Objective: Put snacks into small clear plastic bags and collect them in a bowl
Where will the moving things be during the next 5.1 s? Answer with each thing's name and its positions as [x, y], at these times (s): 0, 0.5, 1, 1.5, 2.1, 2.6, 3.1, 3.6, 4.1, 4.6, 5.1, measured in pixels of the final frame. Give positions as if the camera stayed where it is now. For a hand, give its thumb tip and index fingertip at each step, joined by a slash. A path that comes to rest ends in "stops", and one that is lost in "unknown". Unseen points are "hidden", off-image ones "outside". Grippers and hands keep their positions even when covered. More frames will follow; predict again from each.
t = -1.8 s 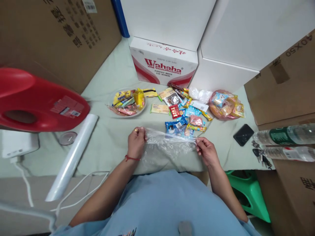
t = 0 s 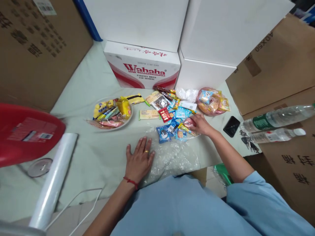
clear plastic bag: [170, 156] [170, 156] [170, 156] [170, 156] [170, 156] [170, 156] [170, 156] [170, 156] [163, 158] [165, 157] [168, 156]
dark snack packet with white edges: [160, 102] [160, 102] [160, 105] [196, 110] [160, 148] [161, 149] [160, 152] [163, 149] [165, 151] stops
pink snack packet: [190, 123] [189, 106] [164, 105] [209, 115] [203, 126] [200, 131] stops
left hand: [152, 152]/[152, 139] [153, 152]/[153, 140] [153, 153]/[152, 140] [154, 153]/[150, 140] [149, 156]/[144, 142] [142, 154]/[140, 141] [143, 155]/[143, 142] [145, 158]/[142, 143] [143, 180]/[153, 165] [132, 172]/[136, 166] [157, 153]/[155, 152]
right hand: [189, 127]/[189, 121] [189, 106]/[193, 107] [164, 106]/[167, 105] [208, 116]/[212, 113] [172, 154]/[171, 155] [202, 130]/[202, 130] [163, 158]/[156, 150] [167, 155]/[160, 147] [183, 171]/[178, 153] [186, 160]/[180, 161] [185, 152]/[179, 154]

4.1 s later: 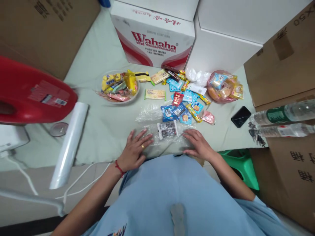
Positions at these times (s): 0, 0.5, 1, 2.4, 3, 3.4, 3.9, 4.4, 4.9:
clear plastic bag: [166, 134] [168, 133] [171, 133] [162, 126] [160, 127] [168, 130] [173, 128] [157, 124] [164, 123]
dark snack packet with white edges: [168, 130] [168, 130] [170, 132] [165, 129] [162, 129] [165, 130] [164, 126] [157, 125] [165, 125]
left hand: [145, 153]/[155, 141] [136, 144]/[140, 140] [160, 131]/[159, 130] [145, 128]/[134, 119] [140, 123]/[140, 123] [162, 128]/[164, 127] [167, 136]/[172, 131] [144, 140]/[150, 134] [154, 125]/[152, 118]
right hand: [183, 150]/[181, 134] [188, 141]/[182, 141] [187, 133]/[182, 134] [165, 113]/[165, 104] [167, 139]/[162, 139] [166, 140]/[161, 140] [184, 130]/[181, 130] [151, 133]/[155, 125] [168, 121]/[165, 121]

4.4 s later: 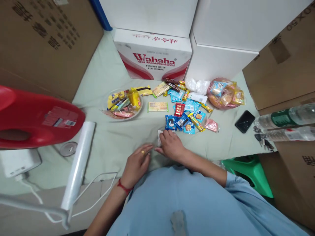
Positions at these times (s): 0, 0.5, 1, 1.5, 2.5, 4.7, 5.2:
clear plastic bag: [161, 136] [169, 137] [185, 137] [227, 88] stops
dark snack packet with white edges: [161, 136] [169, 137] [184, 137] [227, 88] stops
clear plastic bag: hidden hidden hidden hidden hidden [205, 126] [183, 130]
left hand: [150, 154]/[155, 147] [159, 139]/[157, 132] [174, 141]/[171, 137] [145, 152]/[145, 146] [144, 155]/[145, 150] unknown
right hand: [156, 146]/[159, 137] [172, 134]/[169, 133] [191, 135]/[187, 130] [229, 86]/[228, 86] [240, 98]/[238, 97] [215, 128]/[217, 128] [194, 136]/[195, 138]

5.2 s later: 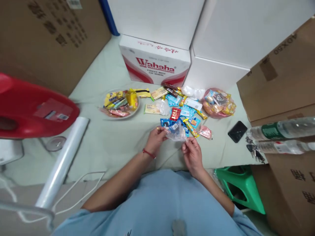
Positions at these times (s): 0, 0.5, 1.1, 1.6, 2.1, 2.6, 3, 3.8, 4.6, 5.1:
clear plastic bag: [176, 134] [171, 139] [168, 141] [159, 138] [164, 134] [165, 136] [158, 136] [159, 141] [160, 144] [160, 136]
left hand: [172, 131]/[167, 132] [161, 138]/[159, 140] [159, 133]/[158, 137] [156, 130]/[154, 136] [149, 127]/[149, 134] [151, 128]/[148, 134] [140, 127]/[142, 132] [165, 147]/[160, 148] [159, 143]/[158, 145] [152, 137]/[151, 141]
right hand: [186, 140]/[187, 142] [179, 136]/[181, 132] [174, 135]/[175, 137] [164, 146]/[165, 140] [183, 140]/[185, 141] [182, 147]/[183, 142] [168, 146]/[167, 147] [166, 141]/[164, 143] [166, 143]/[166, 142] [171, 135]/[171, 137]

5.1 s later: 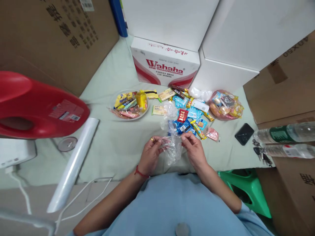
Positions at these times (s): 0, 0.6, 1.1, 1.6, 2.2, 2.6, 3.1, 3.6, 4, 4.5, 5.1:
clear plastic bag: [171, 139] [172, 146] [169, 147] [167, 140] [160, 140] [159, 135] [165, 137] [179, 142] [178, 146] [179, 149] [172, 153]
left hand: [164, 140]/[161, 143] [164, 145]/[159, 138] [158, 132]/[157, 140] [149, 134]/[156, 141] [144, 140]/[154, 141] [135, 134]/[146, 137] [141, 130]/[148, 136] [145, 140]/[135, 137] [175, 135]/[166, 131] [166, 132]/[166, 136] [154, 139]/[153, 143]
right hand: [182, 138]/[182, 139] [189, 143]/[189, 145] [183, 146]/[183, 143] [189, 127]/[186, 133] [173, 139]/[172, 146] [179, 143]/[178, 146] [190, 144]/[188, 146] [194, 145]/[194, 148] [188, 148]/[188, 152] [174, 160]/[175, 164] [187, 154]/[179, 145]

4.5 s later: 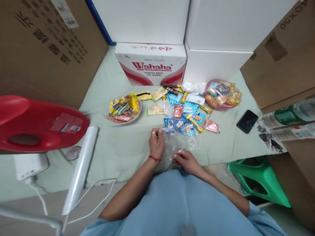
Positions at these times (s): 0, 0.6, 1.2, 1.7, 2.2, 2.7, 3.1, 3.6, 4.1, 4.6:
pink snack packet: [212, 126] [212, 126] [212, 126] [212, 126] [212, 126] [212, 126] [208, 125] [175, 139] [173, 144] [173, 144]
clear plastic bag: [175, 144] [166, 151] [162, 144] [167, 146] [163, 147] [169, 149] [165, 153] stops
red snack packet: [178, 111] [178, 111] [178, 111] [178, 111] [178, 111] [178, 111] [178, 111] [178, 111] [178, 111] [184, 104]
left hand: [161, 130]/[163, 133] [150, 137]/[150, 141] [148, 141]/[141, 135] [161, 144]/[149, 134] [141, 148]/[134, 138] [153, 149]/[155, 145] [157, 153]/[159, 142] [158, 156]/[161, 144] [152, 157]/[153, 143] [152, 157]/[153, 143]
right hand: [171, 155]/[174, 159] [182, 148]/[174, 140] [179, 148]/[178, 136] [180, 149]/[180, 137] [183, 147]/[182, 137] [189, 147]/[186, 139] [207, 129]/[208, 120] [177, 145]/[173, 134] [176, 130]/[175, 124] [185, 102]/[182, 100]

